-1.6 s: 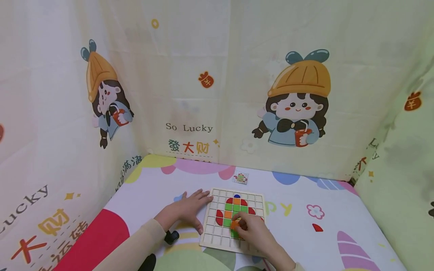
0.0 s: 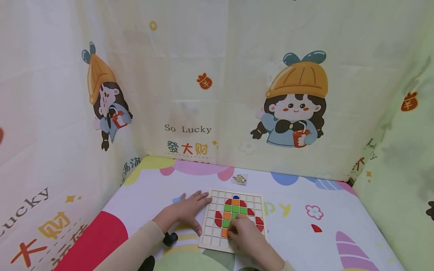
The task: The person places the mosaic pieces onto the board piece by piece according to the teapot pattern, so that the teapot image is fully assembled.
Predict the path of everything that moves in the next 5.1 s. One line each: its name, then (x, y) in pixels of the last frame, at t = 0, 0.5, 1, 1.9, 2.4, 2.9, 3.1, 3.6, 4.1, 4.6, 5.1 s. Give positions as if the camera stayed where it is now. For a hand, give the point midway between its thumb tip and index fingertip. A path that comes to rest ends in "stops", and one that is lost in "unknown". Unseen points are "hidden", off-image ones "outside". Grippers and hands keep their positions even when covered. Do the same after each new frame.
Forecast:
red quarter-circle mosaic tile: (316, 228) (316, 228) (316, 228) (305, 223) (275, 214) (242, 204) (236, 204) (222, 206) (213, 209) (212, 214) (210, 214)
right hand: (227, 237) (266, 231) (319, 234) (308, 227) (277, 215) (245, 208) (237, 207) (222, 207) (214, 210) (211, 213) (213, 218)

